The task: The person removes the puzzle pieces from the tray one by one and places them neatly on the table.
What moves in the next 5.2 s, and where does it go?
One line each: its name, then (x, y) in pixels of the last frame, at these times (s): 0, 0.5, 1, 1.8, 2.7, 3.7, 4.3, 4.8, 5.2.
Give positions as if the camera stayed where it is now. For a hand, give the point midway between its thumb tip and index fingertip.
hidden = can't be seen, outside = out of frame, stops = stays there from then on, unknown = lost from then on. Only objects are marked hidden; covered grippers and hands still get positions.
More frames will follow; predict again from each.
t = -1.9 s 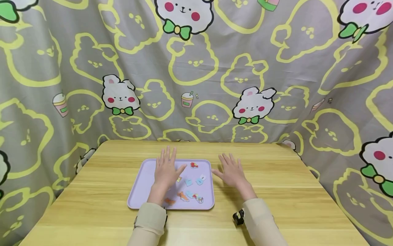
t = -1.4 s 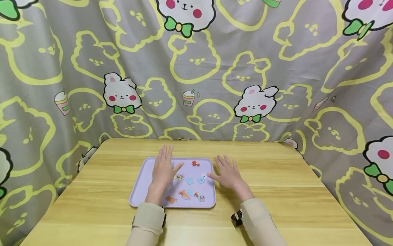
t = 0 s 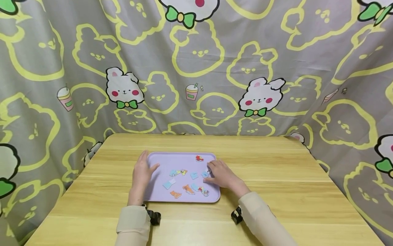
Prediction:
small white and blue puzzle piece: (206, 174) (206, 174) (206, 174) (204, 172) (202, 164) (212, 166) (219, 167) (226, 169) (228, 171)
left hand: (151, 159) (145, 165) (144, 169) stops
right hand: (206, 173) (206, 174) (205, 174) (203, 173) (201, 165) (210, 167) (219, 168) (226, 171) (228, 172)

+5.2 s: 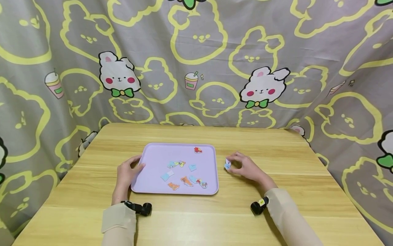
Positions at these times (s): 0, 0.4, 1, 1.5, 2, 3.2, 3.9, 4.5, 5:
long blue, red and white puzzle piece: (198, 181) (198, 181) (198, 181) (198, 181) (198, 181) (198, 181) (197, 180) (197, 171) (202, 169)
right hand: (227, 166) (228, 166) (227, 167) (226, 167) (216, 168) (200, 186) (200, 185) (199, 177) (204, 175)

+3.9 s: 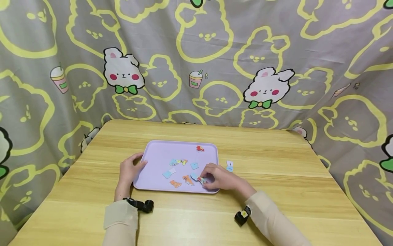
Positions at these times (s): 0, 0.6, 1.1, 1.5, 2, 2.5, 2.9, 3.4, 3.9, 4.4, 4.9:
long blue, red and white puzzle piece: (200, 179) (200, 170) (204, 168) (213, 166) (226, 165) (237, 165) (242, 166) stops
right hand: (202, 184) (202, 176) (206, 174) (214, 172) (227, 170) (238, 170) (244, 171) (244, 171) (243, 171) (229, 169) (208, 174)

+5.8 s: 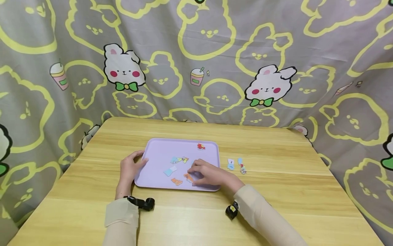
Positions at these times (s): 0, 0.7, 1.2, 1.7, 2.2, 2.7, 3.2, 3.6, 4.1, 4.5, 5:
tapered orange puzzle piece: (190, 178) (190, 178) (188, 176) (190, 168) (195, 166) (204, 165) (218, 162) (230, 161) (243, 162) (249, 164) (251, 164)
right hand: (189, 180) (190, 180) (189, 178) (190, 171) (195, 170) (204, 168) (219, 166) (230, 165) (243, 166) (250, 167) (253, 167)

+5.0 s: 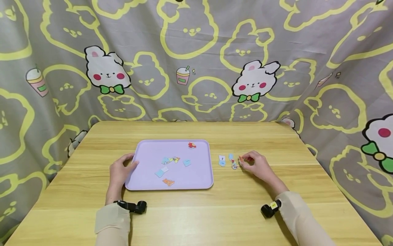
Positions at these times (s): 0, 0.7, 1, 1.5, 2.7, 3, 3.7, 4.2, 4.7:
right hand: (243, 162) (242, 162) (241, 161) (224, 157) (174, 161) (173, 163) (174, 165) (173, 164) (178, 162)

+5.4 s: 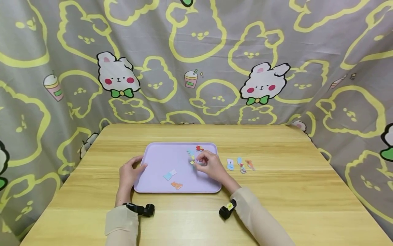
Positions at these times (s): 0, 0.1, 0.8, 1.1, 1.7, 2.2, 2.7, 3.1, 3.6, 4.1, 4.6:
long blue and yellow puzzle piece: (192, 157) (194, 157) (214, 157) (220, 158) (233, 159) (242, 160) (249, 162) (256, 163) (260, 164) stops
right hand: (196, 164) (198, 164) (218, 164) (224, 165) (237, 166) (247, 168) (254, 170) (261, 172) (265, 172) (265, 172) (262, 169)

